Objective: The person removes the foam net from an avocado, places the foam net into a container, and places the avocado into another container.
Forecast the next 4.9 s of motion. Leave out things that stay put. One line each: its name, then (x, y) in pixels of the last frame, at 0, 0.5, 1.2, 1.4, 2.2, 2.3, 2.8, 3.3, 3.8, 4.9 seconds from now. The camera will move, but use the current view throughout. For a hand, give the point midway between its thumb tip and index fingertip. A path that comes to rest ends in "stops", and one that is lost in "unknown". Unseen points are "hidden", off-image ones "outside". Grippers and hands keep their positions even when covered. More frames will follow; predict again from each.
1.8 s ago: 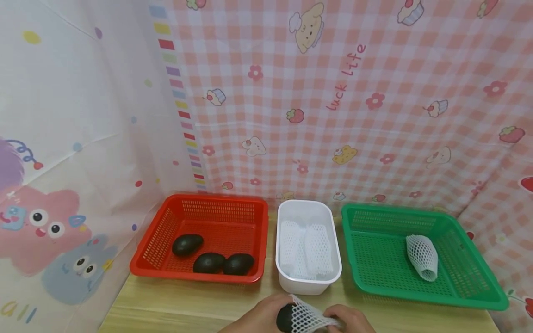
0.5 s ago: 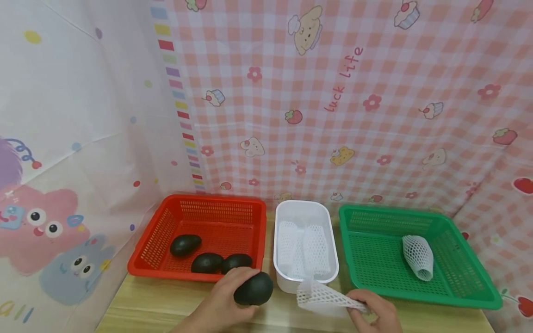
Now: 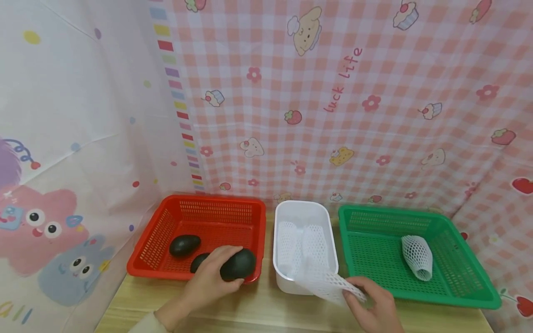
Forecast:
dark green avocado: (237, 265) (229, 245) (228, 234) (228, 233) (226, 234) (225, 235) (225, 239) stops
white foam net: (323, 281) (324, 256) (316, 232) (313, 229) (299, 241) (303, 246) stops
left hand: (243, 260) (235, 241) (233, 229) (231, 228) (228, 230) (228, 231) (228, 235) stops
right hand: (339, 282) (337, 259) (326, 238) (322, 233) (306, 237) (306, 238) (325, 233) (357, 229) (384, 227) (404, 240)

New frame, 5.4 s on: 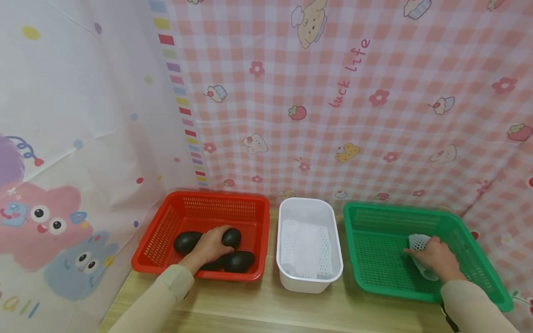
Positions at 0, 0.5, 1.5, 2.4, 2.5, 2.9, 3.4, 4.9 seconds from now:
dark green avocado: (423, 253) (424, 254) (428, 242) (405, 255) (401, 257) (385, 268) (355, 285) (310, 320)
white foam net: (421, 254) (424, 255) (430, 244) (407, 257) (405, 261) (388, 271) (358, 288) (306, 322)
left hand: (233, 234) (233, 234) (227, 223) (225, 233) (227, 236) (238, 247) (255, 259) (288, 305)
right hand: (411, 244) (415, 246) (417, 231) (392, 244) (387, 247) (372, 258) (345, 276) (299, 310)

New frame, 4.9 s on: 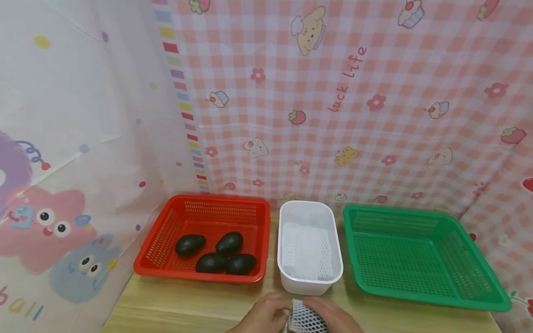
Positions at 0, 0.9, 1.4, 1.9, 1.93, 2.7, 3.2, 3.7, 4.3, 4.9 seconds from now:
dark green avocado: (311, 321) (313, 319) (311, 320) (303, 317) (302, 317) (301, 319) (296, 317) (290, 312) (274, 297) (248, 269)
white foam net: (308, 319) (313, 318) (314, 320) (313, 319) (313, 319) (314, 319) (315, 318) (323, 315) (333, 312) (347, 282)
left hand: (290, 307) (294, 308) (295, 310) (300, 312) (300, 312) (306, 316) (302, 313) (294, 310) (279, 291) (252, 263)
right hand: (301, 312) (312, 312) (312, 314) (316, 310) (316, 310) (317, 314) (320, 312) (331, 309) (344, 307) (350, 279)

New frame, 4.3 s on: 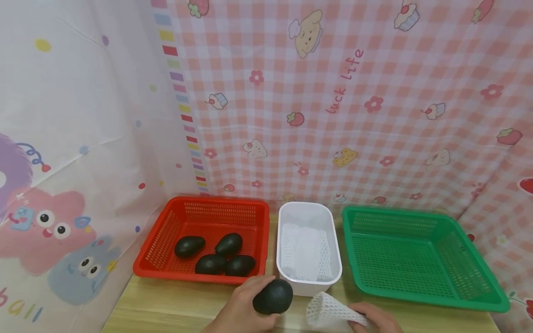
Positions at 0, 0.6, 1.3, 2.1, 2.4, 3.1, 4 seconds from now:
dark green avocado: (273, 298) (247, 270) (218, 248) (201, 243) stops
white foam net: (332, 313) (346, 282) (336, 256) (324, 236) (319, 236) (311, 241) (307, 245)
left hand: (278, 292) (252, 264) (222, 243) (205, 238) (203, 240) (201, 241) (199, 243)
right hand: (343, 308) (349, 280) (340, 254) (329, 236) (324, 235) (317, 239) (314, 244)

